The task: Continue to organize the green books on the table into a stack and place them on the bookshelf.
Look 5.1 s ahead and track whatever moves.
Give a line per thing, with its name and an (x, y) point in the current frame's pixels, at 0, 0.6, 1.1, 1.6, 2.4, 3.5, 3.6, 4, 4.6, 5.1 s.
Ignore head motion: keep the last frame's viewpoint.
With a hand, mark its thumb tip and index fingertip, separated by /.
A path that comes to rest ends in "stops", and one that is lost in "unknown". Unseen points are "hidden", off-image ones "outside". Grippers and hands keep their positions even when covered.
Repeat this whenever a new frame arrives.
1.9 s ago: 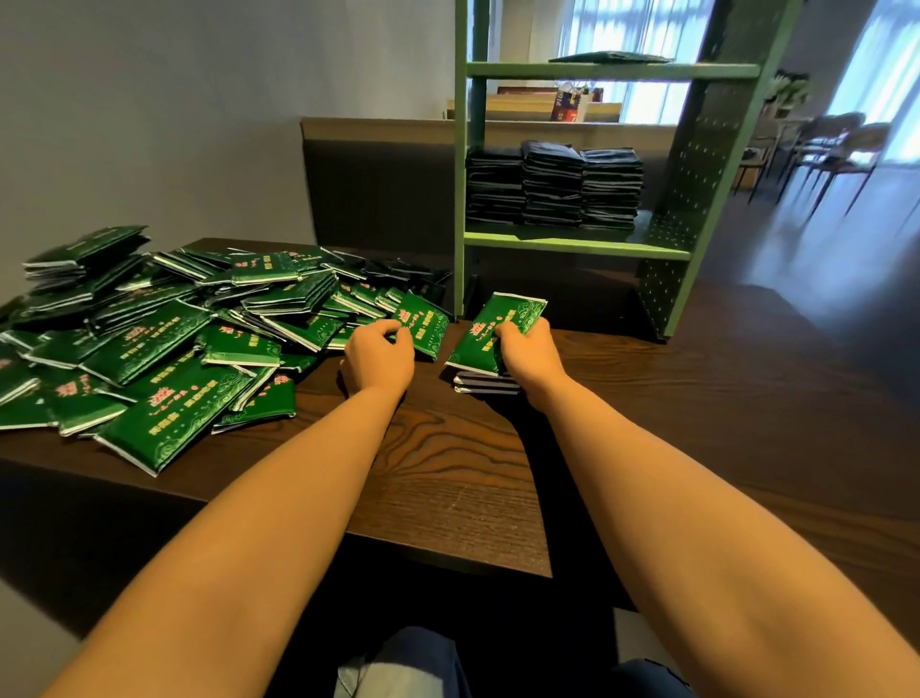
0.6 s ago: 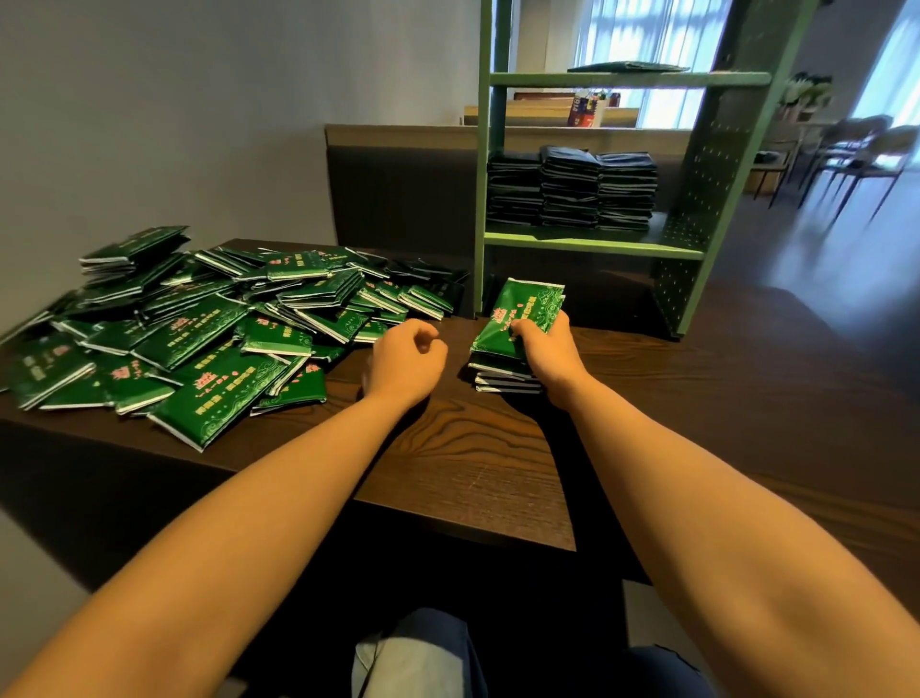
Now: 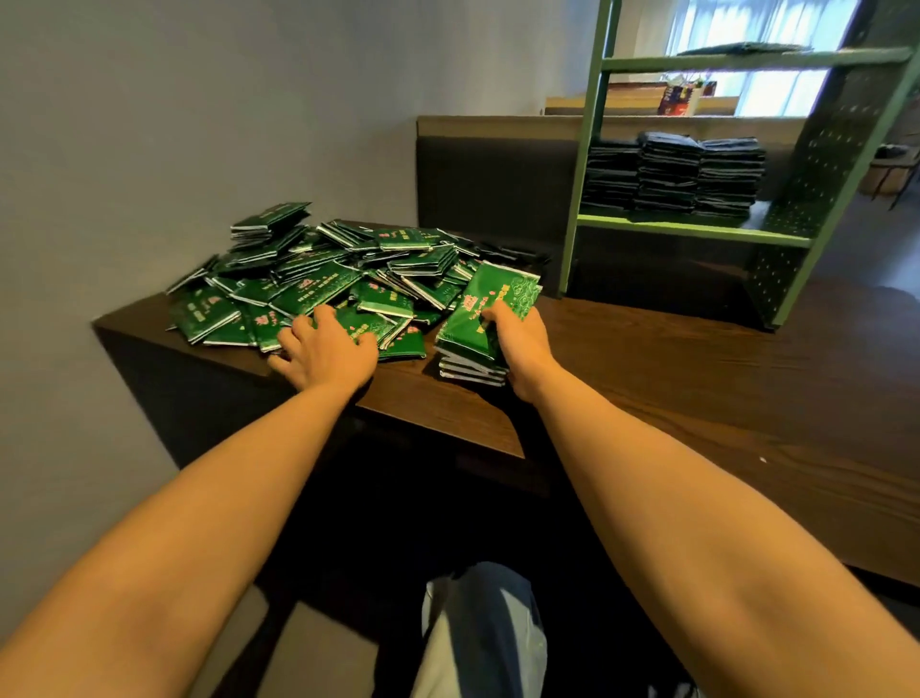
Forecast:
thick stack of green packets: (484, 322) (487, 328) (493, 309) (508, 298) (518, 300) (542, 311) (541, 310) (547, 311) stops
green packet: (355, 327) (396, 356) hidden hidden hidden hidden hidden hidden hidden hidden
green packet: (402, 239) (402, 239) (402, 239) (402, 239) (418, 253) hidden hidden hidden hidden hidden
green packet: (425, 259) (425, 259) (425, 259) (425, 259) (425, 259) (425, 259) (425, 259) (440, 256) (446, 256) (459, 263)
left hand: (363, 336)/(333, 321) (390, 341)/(371, 343) (443, 291)/(452, 295) (421, 262)/(396, 228) (388, 262)/(390, 250) (454, 294)/(420, 255) (457, 296)/(428, 263) (453, 279)/(439, 260) (454, 284)/(438, 244) (457, 287)/(450, 276)
right hand: (486, 318)/(494, 319) (473, 297)/(479, 321) (491, 290)/(469, 308) (496, 269)/(507, 295) (507, 269)/(511, 293) (538, 288)/(532, 303) (537, 288)/(530, 303) (550, 284)/(539, 301) stops

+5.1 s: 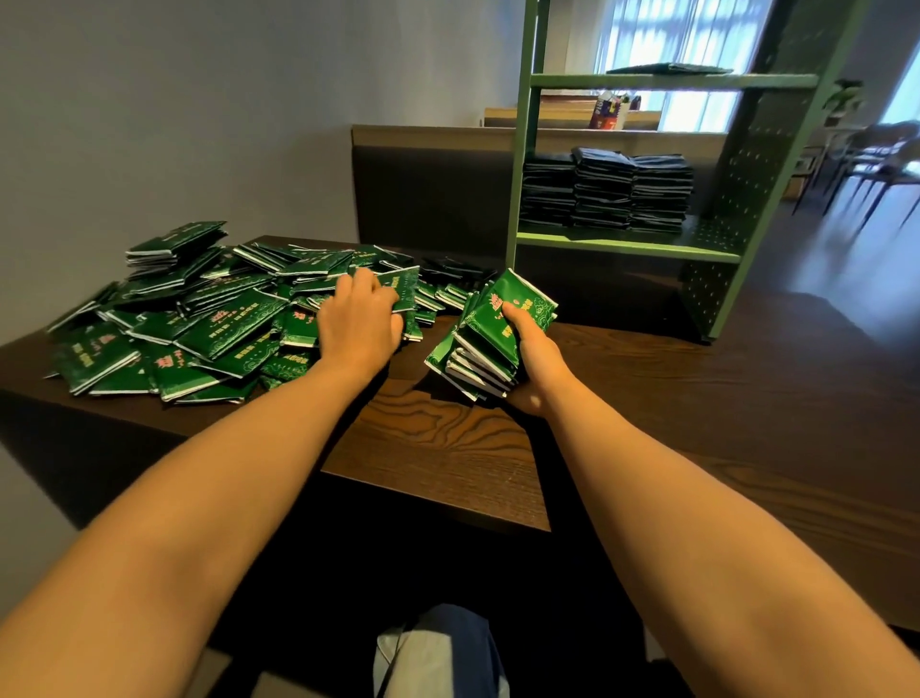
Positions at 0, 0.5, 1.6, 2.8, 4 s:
thick stack of green packets: (493, 335) (561, 339) (542, 324) (518, 359) (467, 346)
green packet: (394, 288) (467, 354) (469, 357) (500, 308) hidden
left hand: (393, 313)/(385, 301) (460, 384)/(468, 366) (444, 319)/(441, 284) (482, 323)/(480, 301) (332, 353)/(306, 333)
right hand: (495, 310)/(485, 325) (558, 308)/(545, 324) (546, 286)/(524, 307) (545, 276)/(530, 314) (462, 320)/(484, 329)

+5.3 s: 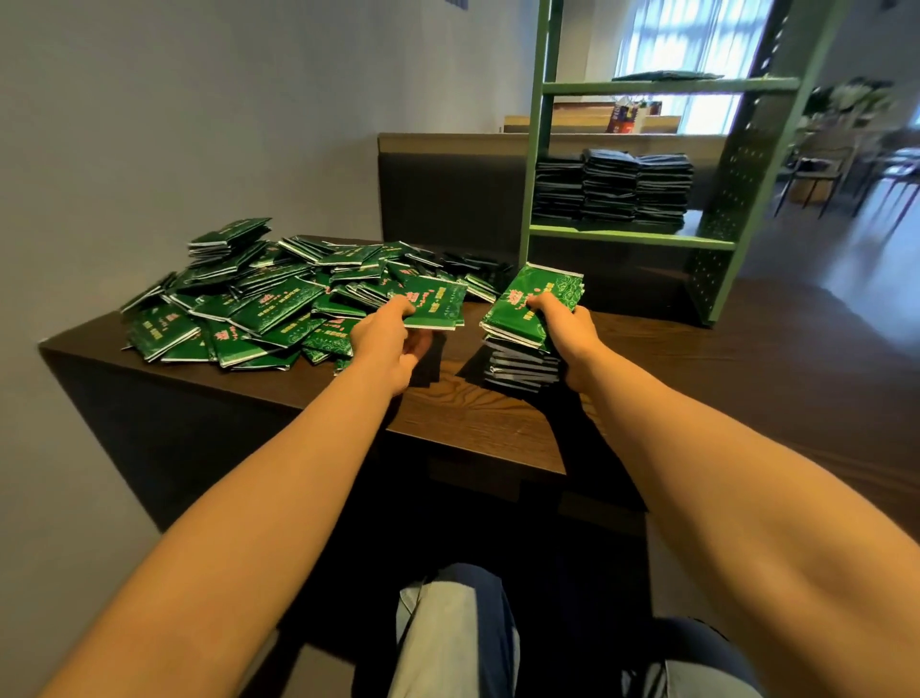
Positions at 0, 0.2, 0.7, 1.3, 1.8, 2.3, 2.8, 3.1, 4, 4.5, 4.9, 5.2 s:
thick stack of green packets: (528, 325) (542, 329) (548, 314) (559, 323) (563, 328) (558, 323) (580, 353) (580, 358) (582, 355) (581, 349) (598, 281) (597, 286)
green packet: (430, 302) (499, 289) hidden hidden hidden hidden hidden hidden hidden hidden hidden hidden
left hand: (416, 312)/(412, 312) (471, 299)/(471, 300) (534, 311)/(529, 306) (564, 326)/(531, 285) (564, 326)/(541, 283) (549, 323)/(538, 280) (545, 367)/(565, 292) (539, 373)/(557, 317) (559, 379)/(568, 320) (563, 368)/(578, 274) (590, 284)/(570, 308) (586, 293)/(594, 314)
right hand: (521, 294)/(547, 310) (534, 288)/(556, 318) (550, 285)/(565, 299) (557, 340)/(560, 288) (558, 354)/(563, 301) (552, 342)/(565, 296) (575, 359)/(576, 322) (575, 371)/(578, 331) (585, 377)/(585, 340) (578, 362)/(598, 330) (586, 289)/(603, 311) (581, 282)/(572, 311)

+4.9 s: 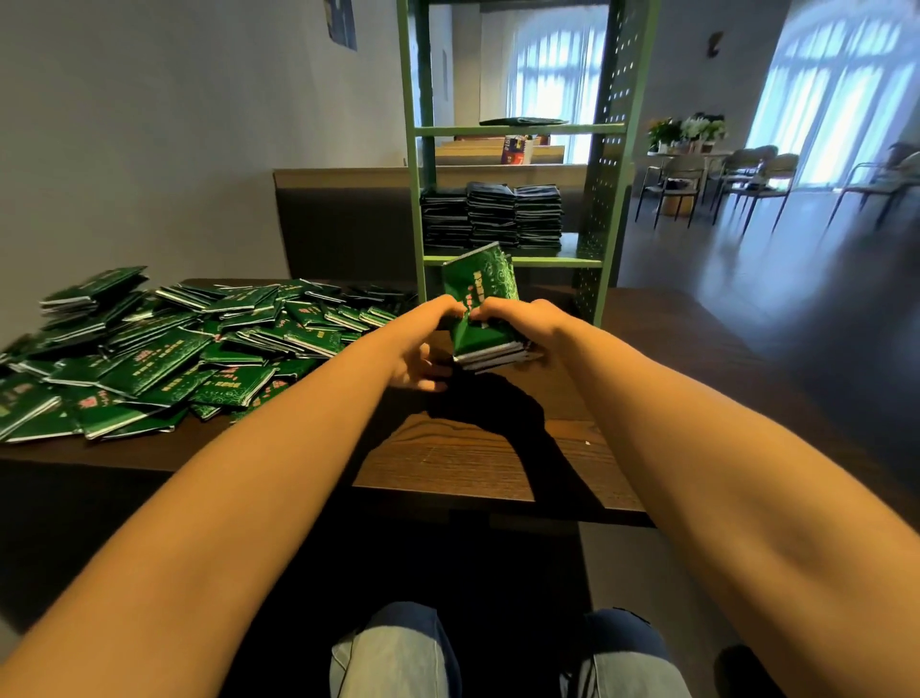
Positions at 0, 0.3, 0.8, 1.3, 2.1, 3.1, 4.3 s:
thick stack of green packets: (484, 307) (483, 311) (477, 300) (470, 276) (491, 223) (475, 228) (474, 228)
left hand: (475, 311)/(464, 334) (472, 320)/(483, 337) (471, 300)/(431, 308) (453, 265)/(461, 277) (478, 201)/(451, 187) (451, 253)/(468, 186) (468, 249)/(471, 181)
right hand: (475, 315)/(495, 333) (468, 309)/(466, 336) (458, 295)/(449, 333) (493, 259)/(488, 278) (506, 204)/(529, 223) (481, 181)/(504, 214) (518, 196)/(525, 204)

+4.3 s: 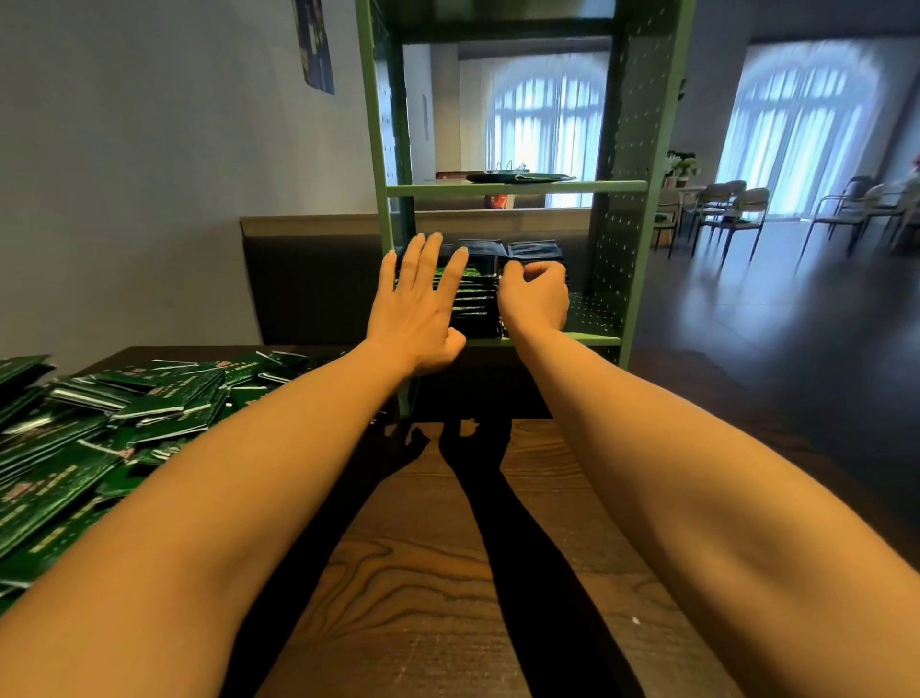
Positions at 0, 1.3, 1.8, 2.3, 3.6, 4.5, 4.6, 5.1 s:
thin stack of green packets: hidden hidden (293, 498) (328, 468) (366, 466) (360, 452) (359, 455) (354, 463)
green packet: hidden hidden (136, 587) (155, 574) (254, 520) (334, 481) hidden hidden
left hand: (456, 329)/(458, 247) (217, 536)/(215, 497) (282, 519)/(302, 492) (231, 548)/(211, 523) (262, 514)/(244, 495) (340, 451)/(342, 499) (334, 456)/(344, 488) (325, 473)/(339, 469)
right hand: (516, 264)/(524, 271) (307, 483)/(314, 480) (307, 459)/(307, 504) (340, 472)/(333, 481) (377, 459)/(375, 448) (367, 458)/(366, 447) (366, 457)/(372, 444) (350, 458)/(344, 466)

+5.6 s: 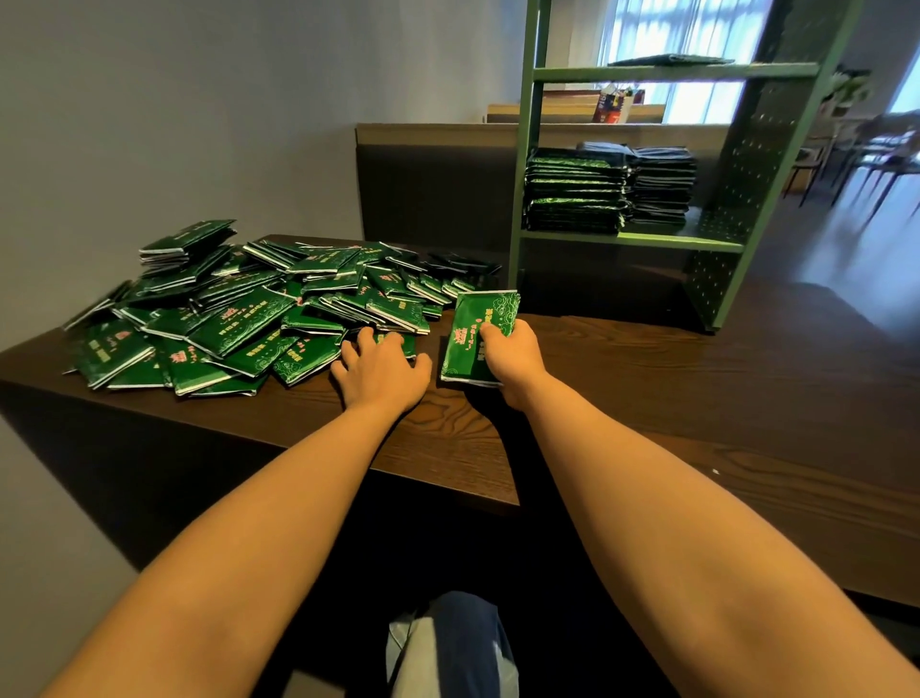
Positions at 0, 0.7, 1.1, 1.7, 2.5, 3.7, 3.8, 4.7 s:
thin stack of green packets: (479, 338) (482, 339) (484, 317) (484, 331) (489, 335) (450, 328) (450, 329) (466, 339)
green packet: (391, 345) (420, 348) (445, 325) hidden hidden hidden hidden hidden
green packet: hidden hidden hidden (323, 259) (323, 259) (323, 259) (323, 259) (359, 282)
left hand: (421, 356)/(399, 348) (431, 363)/(417, 337) (444, 309)/(457, 320) (398, 315)/(378, 291) (381, 327)/(367, 328) (361, 307)/(340, 275) (359, 307)/(330, 268) (385, 320)/(390, 300)
right hand: (483, 326)/(475, 325) (485, 331)/(474, 330) (489, 310)/(472, 317) (482, 324)/(483, 320) (488, 324)/(491, 321) (448, 320)/(451, 313) (449, 320)/(454, 312) (468, 312)/(496, 292)

